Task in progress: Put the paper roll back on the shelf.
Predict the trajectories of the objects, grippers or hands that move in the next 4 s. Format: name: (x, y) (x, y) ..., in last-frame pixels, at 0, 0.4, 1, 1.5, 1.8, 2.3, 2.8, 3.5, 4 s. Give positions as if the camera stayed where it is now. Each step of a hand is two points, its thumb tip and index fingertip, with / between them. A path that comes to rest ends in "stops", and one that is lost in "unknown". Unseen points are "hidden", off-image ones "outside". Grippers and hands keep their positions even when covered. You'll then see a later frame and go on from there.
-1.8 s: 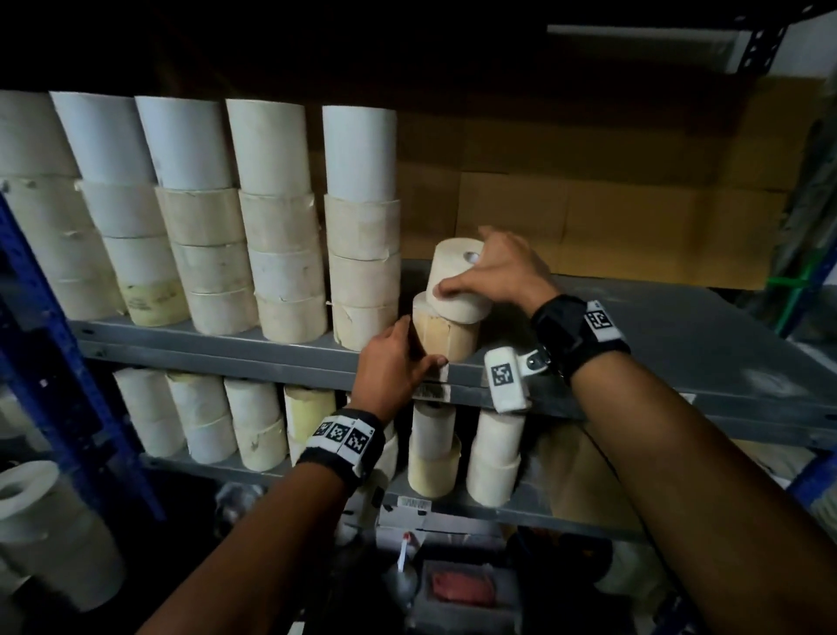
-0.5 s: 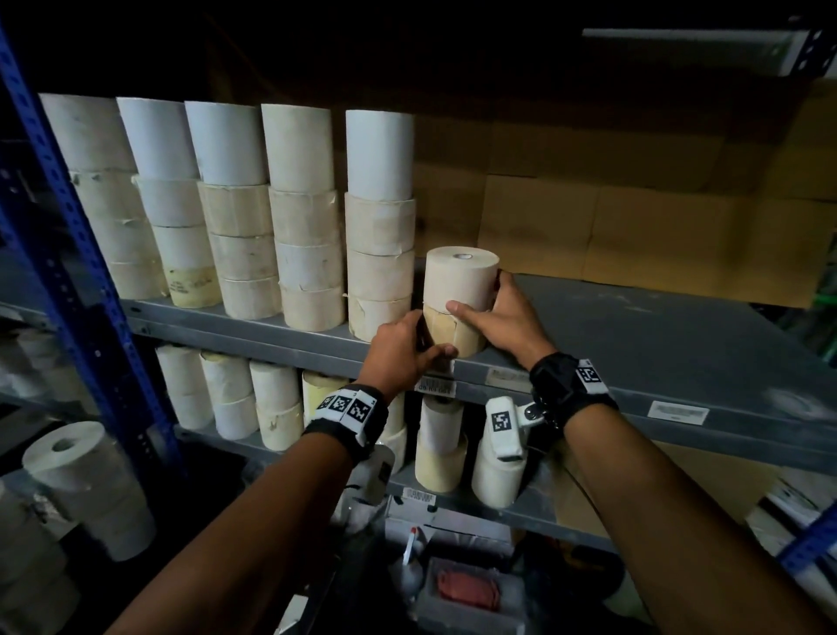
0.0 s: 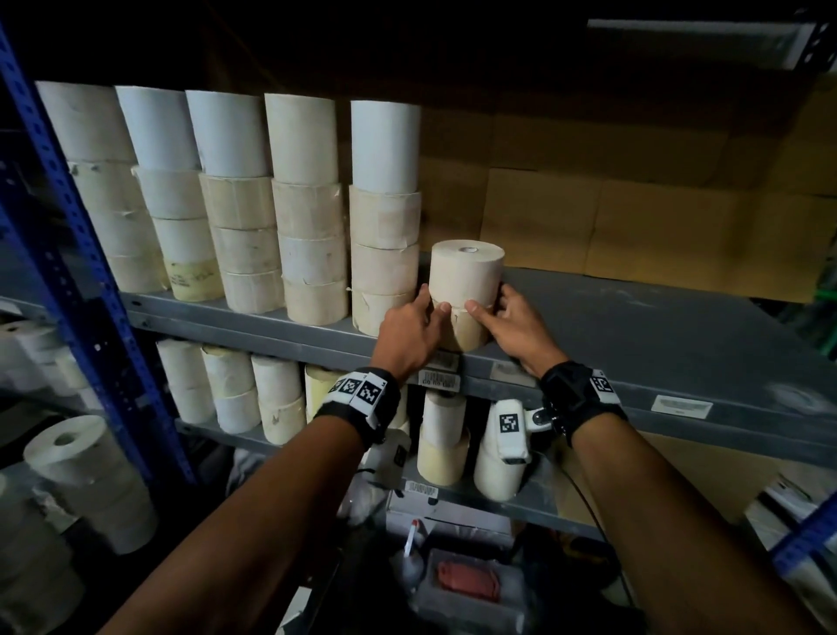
left hand: (445, 302)/(432, 288) (444, 330)/(433, 304) (436, 326)/(418, 284) (438, 342)/(420, 340) (428, 360)/(421, 346) outside outside outside outside
right hand: (461, 303)/(479, 287) (453, 319)/(478, 296) (446, 320)/(470, 298) (449, 351)/(477, 323) (460, 361)/(484, 324) outside outside outside outside

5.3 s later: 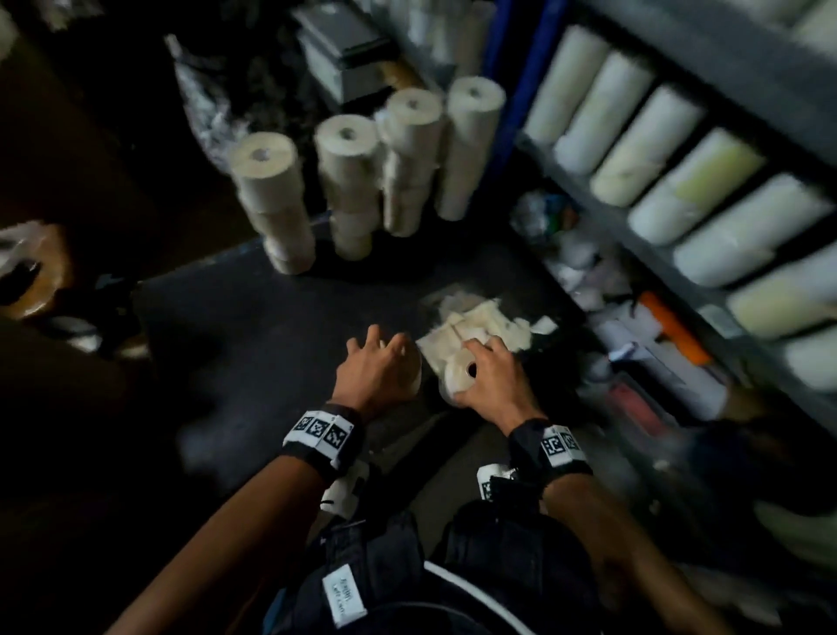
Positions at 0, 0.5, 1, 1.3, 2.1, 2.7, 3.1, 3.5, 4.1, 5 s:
torn, stained paper roll: (400, 368) (826, 320) outside outside outside outside outside outside outside outside
slim white paper roll: (460, 373) outside outside outside outside outside outside outside outside outside
left hand: (419, 387)/(408, 344) (790, 379)/outside outside outside outside outside outside outside outside outside
right hand: (455, 397)/(464, 348) outside outside outside unknown

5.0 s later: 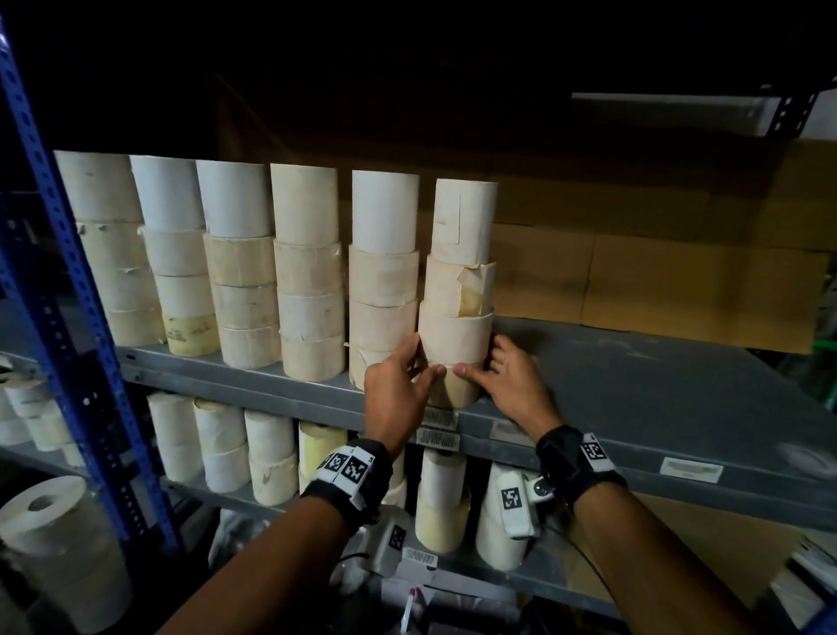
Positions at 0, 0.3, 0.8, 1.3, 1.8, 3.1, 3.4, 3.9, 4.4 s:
left hand: (442, 366)/(430, 343) (436, 397)/(427, 365) (425, 425)/(421, 395) outside outside outside outside outside outside
right hand: (454, 371)/(476, 343) (442, 404)/(472, 367) (465, 423)/(482, 383) outside outside outside outside outside outside

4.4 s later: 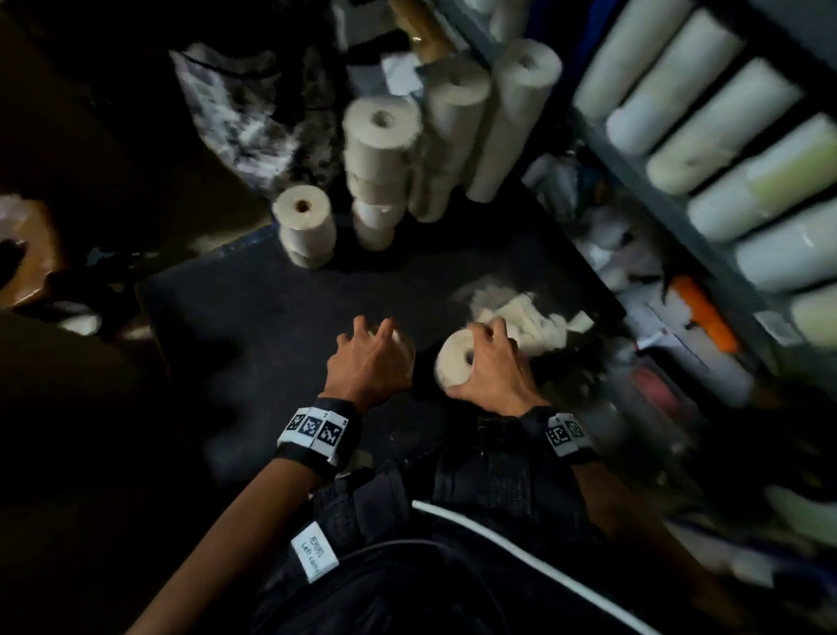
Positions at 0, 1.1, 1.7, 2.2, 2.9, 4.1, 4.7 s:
white paper roll: (390, 356) outside outside outside outside outside outside
cream paper roll with faint print: (463, 360) outside outside outside outside outside outside
left hand: (417, 365)/(395, 334) outside outside outside outside outside (563, 468)/(554, 439)
right hand: (445, 396)/(470, 331) outside outside outside outside outside (636, 490)/(641, 466)

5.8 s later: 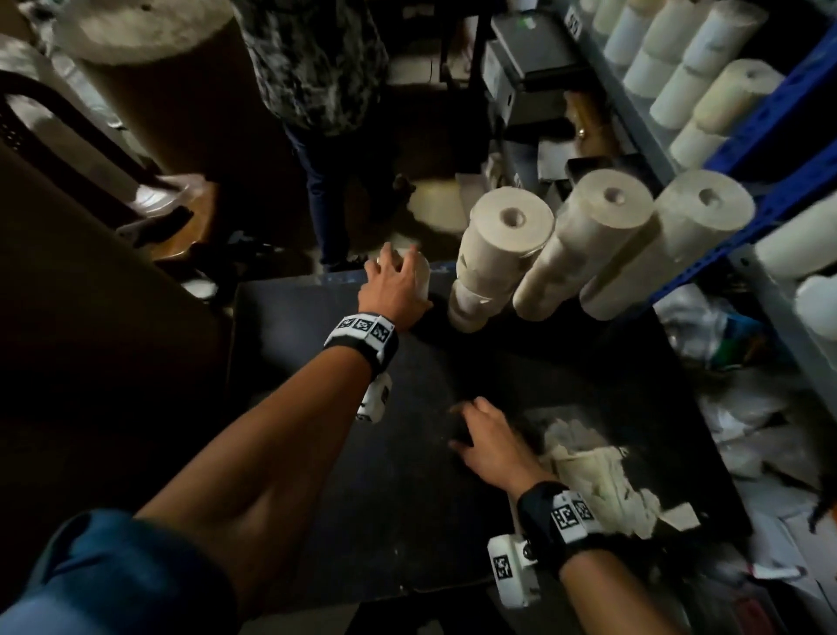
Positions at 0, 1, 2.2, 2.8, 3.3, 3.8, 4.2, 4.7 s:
tall white paper roll: (408, 272) (337, 410) outside hidden hidden hidden hidden hidden
cream paper roll with loose flap: hidden (395, 319) outside hidden hidden hidden hidden hidden
left hand: (430, 307)/(413, 252) (360, 440)/(344, 390) outside unknown
right hand: (451, 441)/(452, 413) (390, 342)/(404, 293) outside unknown

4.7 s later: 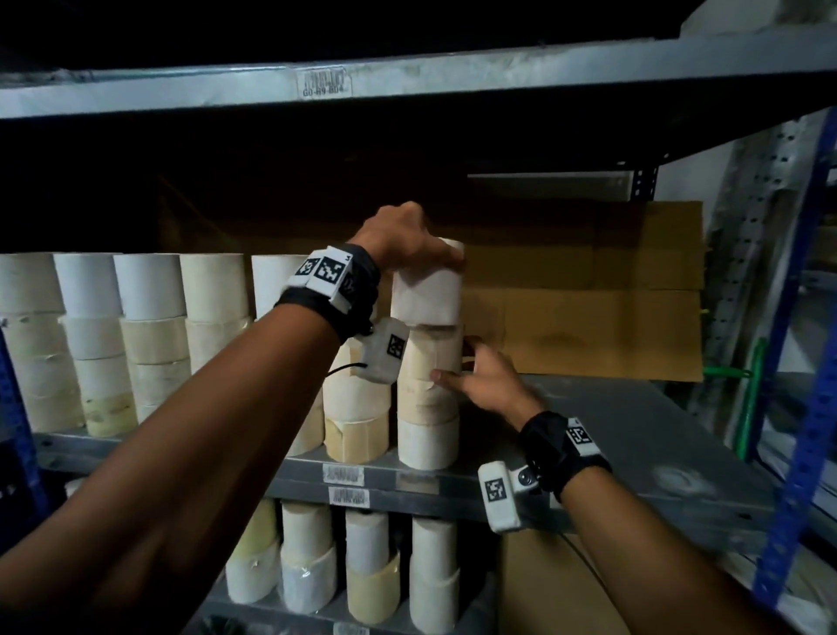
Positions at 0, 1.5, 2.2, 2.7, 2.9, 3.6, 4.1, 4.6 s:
left hand: (468, 263)/(426, 242) (424, 368)/(409, 353) (418, 376)/(408, 385) (427, 432)/(410, 410) (406, 474)/(392, 444) outside outside outside
right hand: (429, 372)/(453, 341) (441, 361)/(459, 341) (439, 372)/(450, 354) (436, 428)/(444, 398) (444, 461)/(454, 424) outside outside outside

